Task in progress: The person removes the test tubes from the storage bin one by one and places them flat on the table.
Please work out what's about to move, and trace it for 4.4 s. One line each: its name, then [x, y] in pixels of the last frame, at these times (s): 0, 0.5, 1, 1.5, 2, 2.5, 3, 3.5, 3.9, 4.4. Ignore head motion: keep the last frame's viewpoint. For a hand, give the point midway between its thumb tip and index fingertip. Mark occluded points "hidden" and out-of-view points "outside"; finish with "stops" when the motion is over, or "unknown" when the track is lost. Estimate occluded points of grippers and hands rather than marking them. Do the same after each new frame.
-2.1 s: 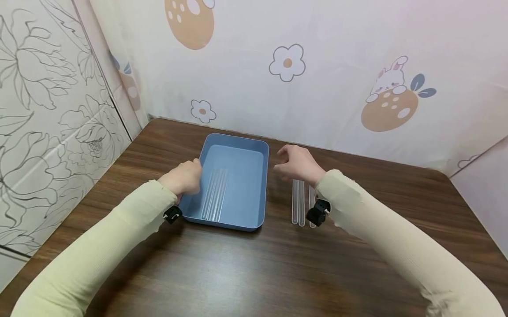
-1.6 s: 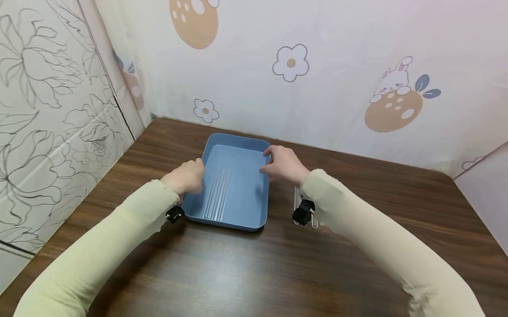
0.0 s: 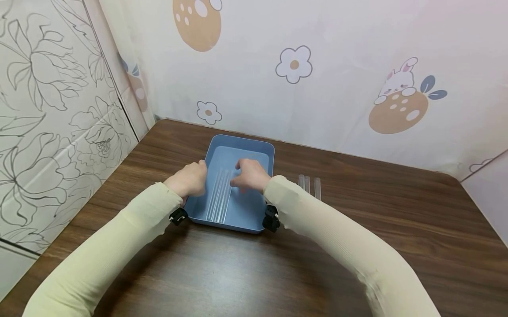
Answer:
clear test tube: [227, 196] [228, 196] [238, 196] [241, 193] [249, 188] [264, 186] [276, 188] [290, 192] [301, 196] [309, 199]
right hand: [240, 176] [236, 176] [241, 176] [244, 174] [252, 169] [266, 167] [281, 169] [296, 173] [308, 178] [318, 181]

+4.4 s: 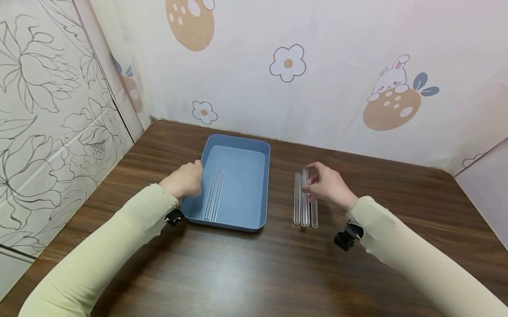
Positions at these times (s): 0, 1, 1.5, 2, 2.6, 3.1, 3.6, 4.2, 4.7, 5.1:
clear test tube: [305, 197] [324, 204] [329, 204] [328, 205] [327, 205] [326, 204] [324, 201] stops
right hand: [314, 179] [331, 185] [334, 187] [333, 189] [332, 189] [334, 189] [330, 183] [306, 175] [284, 172] [268, 170]

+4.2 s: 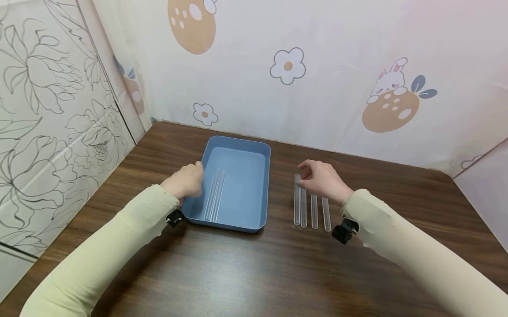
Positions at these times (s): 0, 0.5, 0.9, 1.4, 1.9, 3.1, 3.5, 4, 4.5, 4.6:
clear test tube: [218, 196] [218, 196] [218, 196] [218, 196] [218, 196] [218, 196] [227, 196] [229, 197] stops
right hand: [306, 176] [284, 172] [268, 171] [257, 170] [243, 171] [227, 176] [229, 178] [230, 177] [233, 174] [233, 173]

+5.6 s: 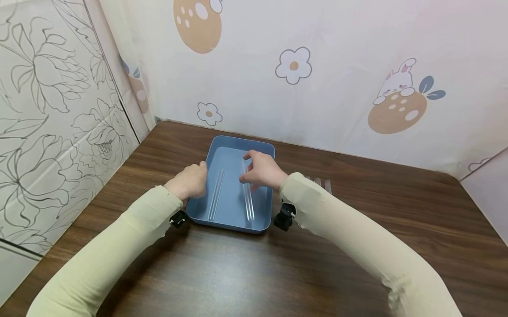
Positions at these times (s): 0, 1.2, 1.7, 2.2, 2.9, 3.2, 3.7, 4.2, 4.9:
clear test tube: [248, 190] [281, 192] [295, 194] [309, 197] [331, 200] [338, 202] [348, 208] stops
right hand: [249, 169] [285, 171] [299, 173] [315, 176] [335, 179] [343, 183] [352, 188] [351, 189] [348, 190]

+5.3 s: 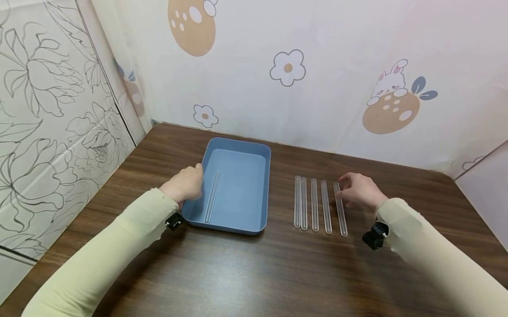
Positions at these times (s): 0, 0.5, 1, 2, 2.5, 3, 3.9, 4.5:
clear test tube: [213, 197] [213, 197] [213, 197] [213, 197] [213, 197] [213, 197] [212, 197] [224, 197]
right hand: [347, 188] [338, 181] [315, 175] [275, 174] [251, 175] [234, 177] [219, 184] [223, 180]

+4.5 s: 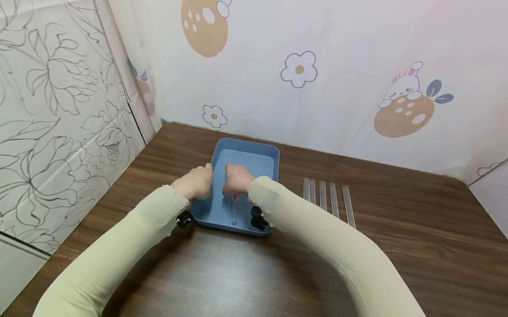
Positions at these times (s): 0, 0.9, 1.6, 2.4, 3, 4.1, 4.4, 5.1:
clear test tube: [233, 198] [249, 189] [270, 185] [301, 188] [322, 197] [351, 210] [358, 212] [364, 214]
right hand: [232, 180] [251, 171] [272, 168] [306, 171] [326, 180] [355, 193] [363, 195] [369, 199]

